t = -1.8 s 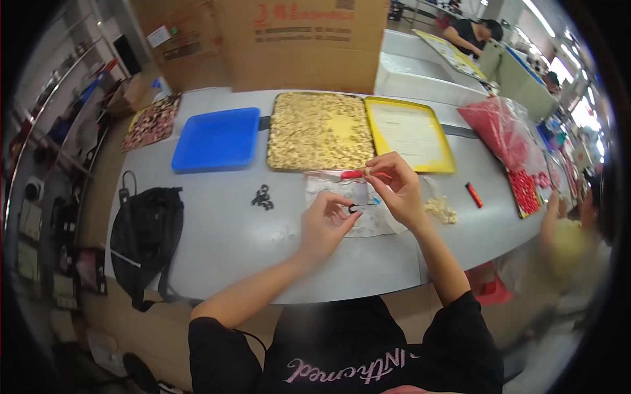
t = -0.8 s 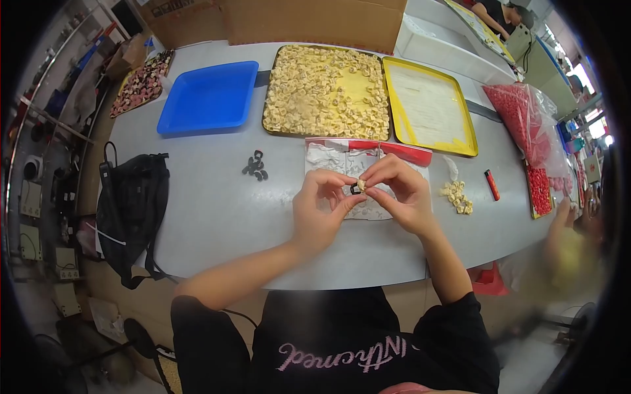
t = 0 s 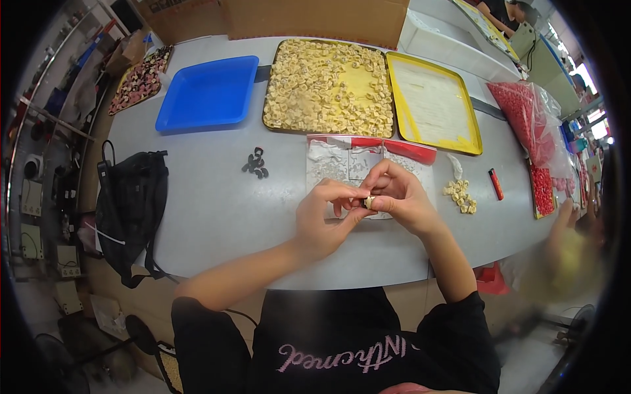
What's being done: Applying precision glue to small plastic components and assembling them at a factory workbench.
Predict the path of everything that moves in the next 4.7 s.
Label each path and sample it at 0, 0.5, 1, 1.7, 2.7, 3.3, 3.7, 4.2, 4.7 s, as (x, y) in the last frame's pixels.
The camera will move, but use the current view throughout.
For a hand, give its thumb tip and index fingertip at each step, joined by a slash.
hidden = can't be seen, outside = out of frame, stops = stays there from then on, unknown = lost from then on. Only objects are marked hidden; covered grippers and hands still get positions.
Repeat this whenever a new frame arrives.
small black plastic shell: (362, 203) (364, 205) (363, 206) (369, 213) (371, 230) (367, 224) (371, 223) (368, 212) (365, 203)
small cream plastic piece: (369, 202) (370, 205) (368, 206) (374, 213) (376, 229) (371, 225) (375, 223) (369, 219) (366, 201)
left hand: (368, 211)/(349, 194) (370, 214)/(353, 197) (370, 214)/(354, 200) (371, 221)/(362, 207) (375, 240)/(370, 218) (371, 234)/(367, 218) (368, 230)/(367, 219) (362, 222)/(359, 211) (366, 216)/(359, 197)
right hand: (370, 204)/(370, 184) (370, 204)/(378, 181) (370, 205)/(373, 180) (374, 218)/(363, 216) (376, 241)/(371, 236) (380, 231)/(362, 229) (383, 229)/(363, 227) (374, 220)/(355, 229) (384, 195)/(369, 185)

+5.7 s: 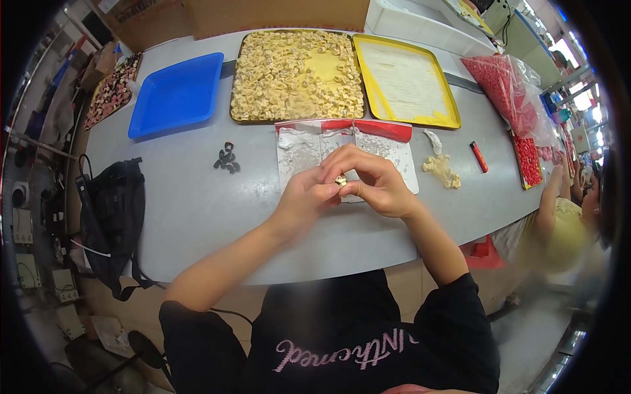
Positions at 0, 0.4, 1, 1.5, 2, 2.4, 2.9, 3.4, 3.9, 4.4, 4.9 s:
small black plastic shell: hidden hidden hidden (341, 197) (343, 203) (339, 205) (350, 216) stops
small cream plastic piece: (341, 181) (340, 180) (338, 190) (346, 197) (347, 203) (343, 207) (350, 213) stops
glue bottle with blue needle tip: (378, 164) (378, 164) (378, 164) (378, 164) (385, 175) (395, 162) (404, 121) (393, 122) (390, 124) (387, 125) (381, 125)
left hand: (335, 187)/(342, 178) (332, 182)/(343, 174) (334, 194)/(344, 184) (341, 206)/(343, 194) (338, 210)/(342, 199) (330, 210)/(344, 202) (239, 138)/(234, 127) (239, 135)/(234, 130) (297, 142)/(300, 130) (320, 165)/(327, 158) (327, 166)/(330, 158)
right hand: (339, 194)/(332, 184) (340, 193)/(330, 179) (338, 207)/(330, 191) (374, 164)/(386, 148) (379, 188)/(390, 165) (392, 176)/(399, 154) (390, 131)/(403, 111) (379, 129)/(394, 111) (383, 130)/(389, 111) (382, 127)/(385, 110) (379, 128)/(379, 111)

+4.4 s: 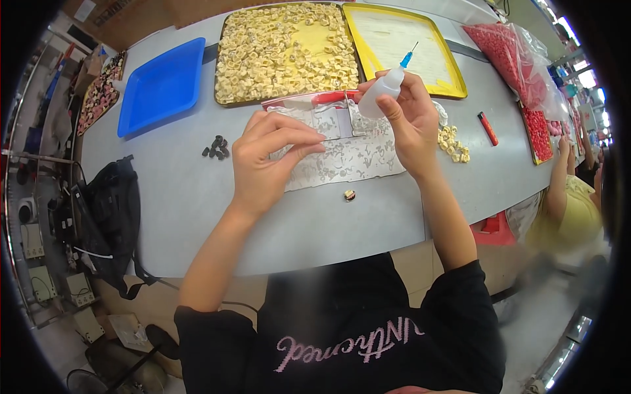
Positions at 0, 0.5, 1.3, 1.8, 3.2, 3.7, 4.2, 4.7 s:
glue bottle with blue needle tip: (382, 94) (377, 95) (399, 81) (343, 135) (326, 158) (325, 159) (327, 160) (331, 161)
left hand: (312, 144)/(318, 135) (319, 144)/(321, 135) (279, 116)/(279, 107) (262, 101)/(261, 94) (292, 118)/(289, 115) (283, 121)/(285, 116) (273, 137)/(280, 134) (271, 136)/(279, 133)
right hand: (377, 97)/(380, 79) (373, 98)/(373, 79) (410, 75)/(396, 73) (343, 137)/(341, 121) (319, 163)/(329, 148) (315, 166)/(328, 150) (317, 166)/(329, 151) (321, 166)/(333, 153)

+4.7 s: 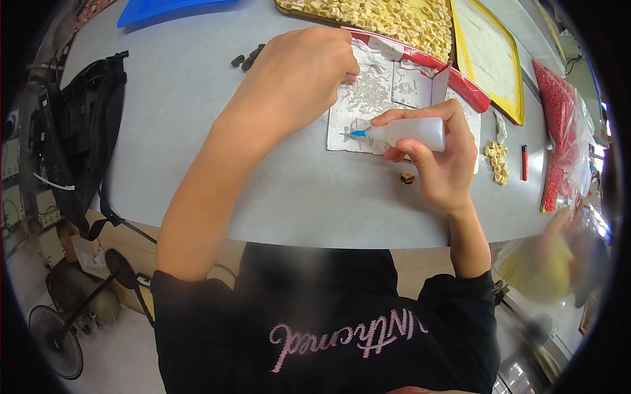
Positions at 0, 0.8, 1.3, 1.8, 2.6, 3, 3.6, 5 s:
glue bottle with blue needle tip: (410, 134) (404, 133) (410, 131) (414, 127) (417, 124) (412, 128) (413, 125) (505, 106)
left hand: (336, 71)/(345, 72) (336, 72)/(345, 73) (339, 70)/(346, 70) (328, 70)/(339, 72) (337, 70)/(346, 71) (336, 69)/(346, 69) (336, 69)/(344, 68) (390, 79)/(412, 70)
right hand: (400, 135)/(415, 126) (391, 136)/(411, 123) (397, 133)/(415, 120) (399, 132)/(416, 118) (405, 124)/(422, 115) (400, 127)/(417, 117) (398, 127)/(416, 118) (522, 106)/(510, 97)

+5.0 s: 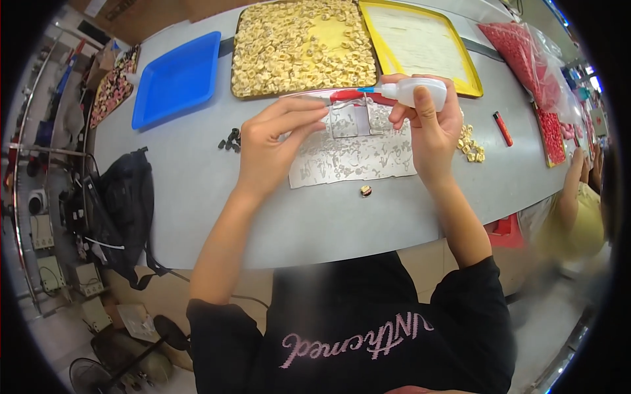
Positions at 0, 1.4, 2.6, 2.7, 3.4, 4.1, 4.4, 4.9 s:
glue bottle with blue needle tip: (414, 94) (399, 112) (399, 112) (398, 113) (401, 112) (403, 111) (418, 99) (469, 104)
small black plastic shell: hidden (328, 136) (331, 139) (330, 139) (329, 139) (331, 140) (328, 135) (316, 129)
left hand: (317, 123)/(327, 109) (336, 145)/(317, 107) (342, 148)/(313, 108) (342, 148)/(315, 108) (339, 146)/(313, 108) (340, 148)/(312, 110) (338, 144)/(309, 108) (328, 136)/(300, 106)
right hand: (425, 85)/(419, 82) (387, 111)/(395, 108) stops

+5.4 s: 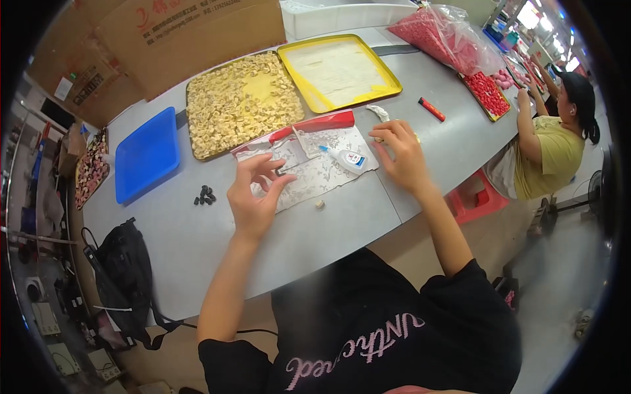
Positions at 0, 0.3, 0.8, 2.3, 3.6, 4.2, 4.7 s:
small black plastic shell: (279, 171) (284, 175) (281, 173) (283, 180) (286, 180) (292, 179) (293, 176)
small cream plastic piece: hidden hidden (344, 112) (293, 177) (291, 176) (297, 178) (296, 173)
left hand: (289, 176)/(267, 156) (294, 181)/(274, 159) (292, 179)/(271, 161) (298, 184)/(274, 173) (303, 183)/(279, 170) (301, 184)/(283, 168) (300, 182)/(287, 167)
right hand: (378, 146)/(377, 139) (385, 145)/(380, 140) (348, 118)/(351, 110) (295, 174)/(296, 171) (297, 174)/(295, 170) (302, 176)/(296, 156) (302, 166)/(290, 168)

